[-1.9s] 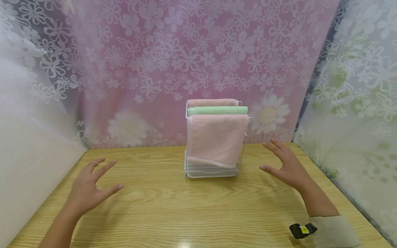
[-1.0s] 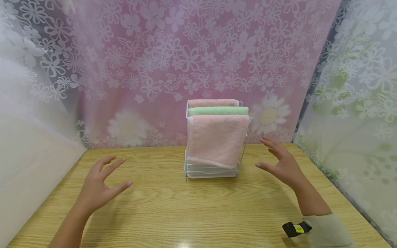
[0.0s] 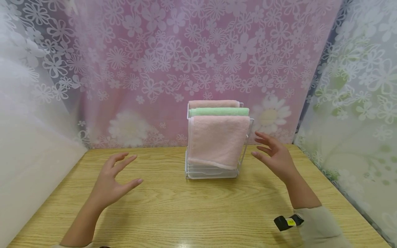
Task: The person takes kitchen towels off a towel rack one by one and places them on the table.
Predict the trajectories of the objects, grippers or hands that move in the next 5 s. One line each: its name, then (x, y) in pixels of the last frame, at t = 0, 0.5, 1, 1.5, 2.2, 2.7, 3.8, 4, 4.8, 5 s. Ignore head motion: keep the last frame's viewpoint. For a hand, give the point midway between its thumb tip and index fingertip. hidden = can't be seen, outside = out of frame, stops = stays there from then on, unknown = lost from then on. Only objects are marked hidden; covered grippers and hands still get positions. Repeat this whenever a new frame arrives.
left hand: (144, 167) (147, 164) (151, 162) (156, 160) (164, 158) (171, 155) (191, 146) (196, 142) (212, 136) (213, 132)
right hand: (258, 142) (256, 137) (257, 132) (256, 127) (255, 122) stops

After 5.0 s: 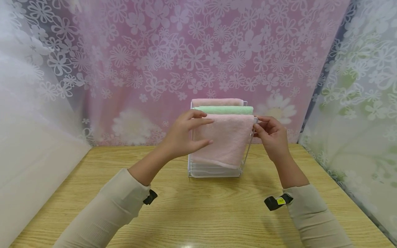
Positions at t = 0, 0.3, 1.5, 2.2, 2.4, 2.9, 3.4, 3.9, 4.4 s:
pink towel: (221, 140) (221, 140) (221, 140) (222, 140) (222, 140) (222, 139) (223, 136) (222, 132) (220, 134)
left hand: (217, 131) (219, 126) (228, 120) (234, 121) (234, 121) (234, 118) (232, 114) (229, 110) (227, 111)

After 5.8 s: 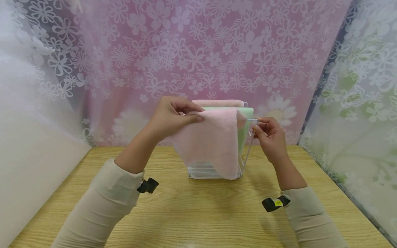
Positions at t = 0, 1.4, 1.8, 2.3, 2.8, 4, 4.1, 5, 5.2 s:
pink towel: (210, 138) (186, 136) (175, 138) (165, 139) (151, 147) (156, 171) (156, 170) (160, 165) (161, 162)
left hand: (207, 115) (173, 113) (163, 115) (152, 117) (144, 124) (159, 152) (160, 152) (166, 144) (168, 142)

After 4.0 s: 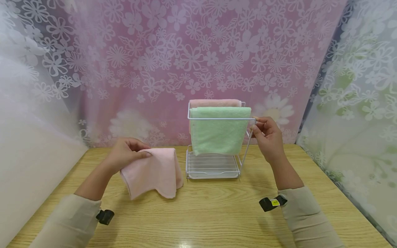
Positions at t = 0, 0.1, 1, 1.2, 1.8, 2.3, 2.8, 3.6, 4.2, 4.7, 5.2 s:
pink towel: (153, 172) (152, 170) (158, 164) (160, 161) (162, 161) (163, 163) stops
left hand: (156, 152) (157, 153) (164, 144) (165, 142) (168, 141) (170, 146) (164, 146) (171, 141) (173, 140) (175, 140) (179, 138)

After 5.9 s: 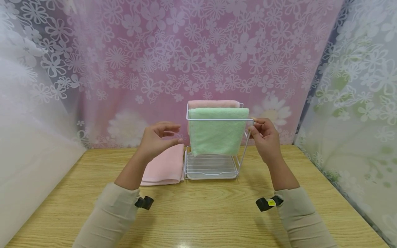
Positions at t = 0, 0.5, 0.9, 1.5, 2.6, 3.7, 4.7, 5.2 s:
left hand: (186, 134) (191, 128) (199, 123) (209, 117) (222, 110) (223, 112) (223, 110) (222, 103)

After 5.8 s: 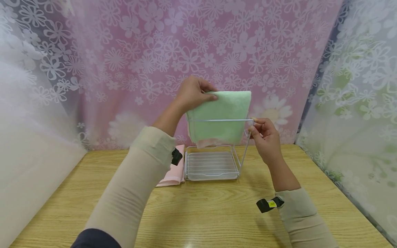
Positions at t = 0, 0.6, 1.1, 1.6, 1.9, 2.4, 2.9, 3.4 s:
light green towel: (218, 116) (218, 112) (216, 110) (213, 106) (211, 105) (204, 101) (189, 106) (177, 107)
left hand: (221, 96) (218, 94) (213, 94) (205, 95) (199, 95) (188, 90) (171, 87) (155, 86)

